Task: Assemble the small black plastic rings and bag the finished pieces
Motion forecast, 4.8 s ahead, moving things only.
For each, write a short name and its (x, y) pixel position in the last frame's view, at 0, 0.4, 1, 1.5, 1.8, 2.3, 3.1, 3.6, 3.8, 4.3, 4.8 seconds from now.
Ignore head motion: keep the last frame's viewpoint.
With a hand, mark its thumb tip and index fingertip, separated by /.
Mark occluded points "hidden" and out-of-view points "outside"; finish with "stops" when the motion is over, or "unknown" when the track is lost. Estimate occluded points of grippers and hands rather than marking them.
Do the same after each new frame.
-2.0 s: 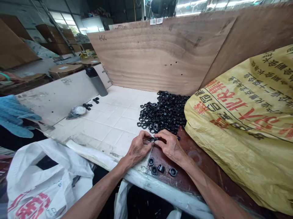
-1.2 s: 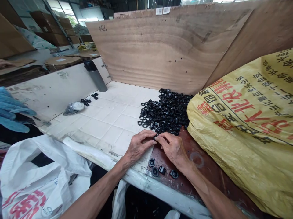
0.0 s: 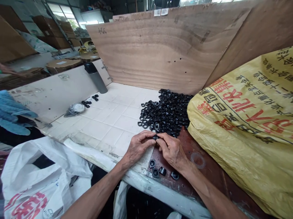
black plastic ring piece: (156, 137) (155, 137) (155, 137) (156, 136) (155, 137) (154, 157) stops
left hand: (155, 141)/(156, 135) (154, 141)/(156, 134) (154, 140)/(155, 135) (154, 141)/(155, 138) (155, 142)/(156, 137) (160, 147)/(154, 152) (156, 140)/(157, 133) (152, 138)/(154, 136) (152, 138)/(153, 139) (157, 141)/(157, 133) (157, 140)/(157, 134)
right hand: (159, 139)/(155, 138) (160, 139)/(157, 140) (159, 140)/(156, 139) (158, 139)/(157, 140) (159, 138)/(158, 143) (174, 143)/(179, 145) (167, 157)/(171, 158) (160, 140)/(162, 141) (162, 141)/(163, 141) (159, 138)/(158, 136) (159, 137)/(158, 136)

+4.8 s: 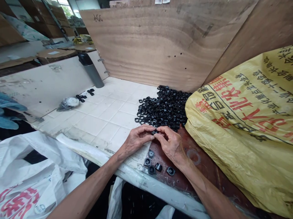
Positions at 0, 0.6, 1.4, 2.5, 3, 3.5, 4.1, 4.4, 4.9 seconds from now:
black plastic ring piece: (154, 132) (155, 133) (154, 131) (155, 131) (155, 132) (155, 133) (154, 153) (163, 175) (163, 175)
left hand: (154, 137)/(155, 130) (155, 137)/(155, 129) (154, 135)/(154, 129) (154, 136)/(154, 129) (154, 137)/(155, 130) (155, 137)/(155, 130) (156, 148)/(155, 147) (153, 134)/(153, 129) (154, 138)/(158, 133)
right hand: (157, 133)/(156, 132) (159, 132)/(158, 133) (155, 135)/(158, 142) (157, 134)/(158, 138) (157, 134)/(157, 136) (157, 134)/(156, 135) (160, 137)/(168, 147) (164, 137)/(163, 134) (166, 137)/(163, 134)

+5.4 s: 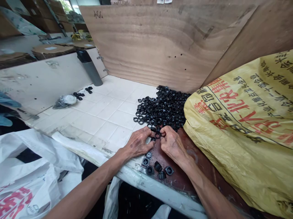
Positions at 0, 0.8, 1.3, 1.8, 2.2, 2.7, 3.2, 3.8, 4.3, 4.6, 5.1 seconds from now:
left hand: (152, 140)/(155, 137) (152, 136)/(153, 133) (152, 137)/(154, 132) (154, 139)/(154, 130) (155, 138)/(154, 131) (153, 138)/(154, 132) (154, 137)/(153, 132) (154, 136)/(152, 131) (154, 137)/(154, 132) stops
right hand: (165, 139)/(160, 136) (161, 137)/(162, 134) (159, 138)/(158, 135) (158, 135)/(154, 132) (159, 135)/(155, 132) (156, 134)/(156, 134) (158, 133)/(155, 132) (159, 133)/(155, 130) (157, 133)/(155, 132) (158, 134)/(155, 133) (159, 132)/(159, 126)

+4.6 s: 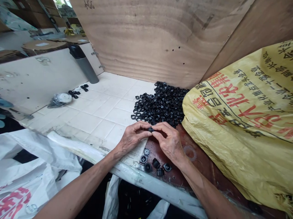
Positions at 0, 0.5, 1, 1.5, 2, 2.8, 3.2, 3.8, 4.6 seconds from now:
black plastic ring piece: (151, 130) (151, 130) (151, 129) (148, 127) (148, 132) (142, 139) (142, 137) (144, 137) (149, 134)
left hand: (151, 134)/(151, 130) (152, 136)/(152, 130) (151, 134)/(151, 129) (150, 132)/(150, 129) (149, 134)/(151, 130) (145, 140)/(146, 136) (145, 139)/(145, 134) stops
right hand: (156, 130)/(152, 130) (156, 129)/(156, 123) (157, 128)/(155, 133) (154, 130)/(151, 128) (152, 131)/(151, 134) (148, 135)/(149, 143) (148, 135)/(148, 138) (149, 136)/(146, 139) (149, 136)/(148, 137)

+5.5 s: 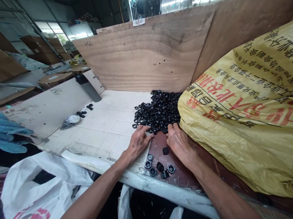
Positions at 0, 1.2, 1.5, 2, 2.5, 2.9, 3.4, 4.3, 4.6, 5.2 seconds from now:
black plastic ring piece: (151, 131) (147, 139) (148, 138) (149, 138) (148, 138) (148, 138) (149, 138) (148, 138) (149, 139) (148, 136)
left hand: (152, 134)/(151, 130) (148, 143)/(147, 135) (150, 142)/(148, 135) (149, 143)/(148, 136) (149, 143)/(148, 137) (149, 142)/(147, 136) (150, 143)/(148, 138) (148, 141)/(147, 136) (150, 143)/(149, 138) (148, 140)/(146, 135)
right hand: (173, 134)/(170, 131) (155, 149)/(156, 149) (151, 140)/(152, 139) (150, 139)/(151, 137) (149, 138)/(151, 139) (151, 138)/(148, 138) (150, 138)/(151, 138) (151, 138)/(148, 138) (152, 135)/(152, 143) (149, 138)/(152, 143)

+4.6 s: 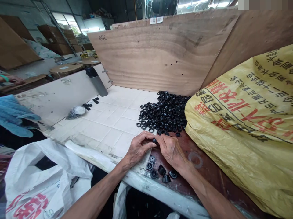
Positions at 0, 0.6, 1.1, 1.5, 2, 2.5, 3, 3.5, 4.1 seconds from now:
black plastic ring piece: (154, 141) (153, 137) (153, 137) (154, 137) (154, 136) (155, 141) (172, 159) (170, 169) (169, 170)
black plastic ring piece: hidden hidden hidden hidden (151, 130) (151, 130) (152, 130) (153, 137) (156, 137)
left hand: (156, 144)/(154, 139) (153, 141)/(152, 136) (153, 141)/(152, 136) (154, 141)/(153, 136) (153, 140)/(153, 135) (153, 146)/(156, 140) (155, 135)/(153, 129) (153, 139)/(154, 139) (157, 142)/(157, 136)
right hand: (158, 137)/(157, 144) (155, 140)/(157, 145) (157, 138)/(158, 143) (157, 138)/(158, 142) (157, 139)/(157, 138) (156, 142)/(159, 147) (176, 137)/(175, 135) (166, 160)/(168, 158) (162, 138)/(161, 134)

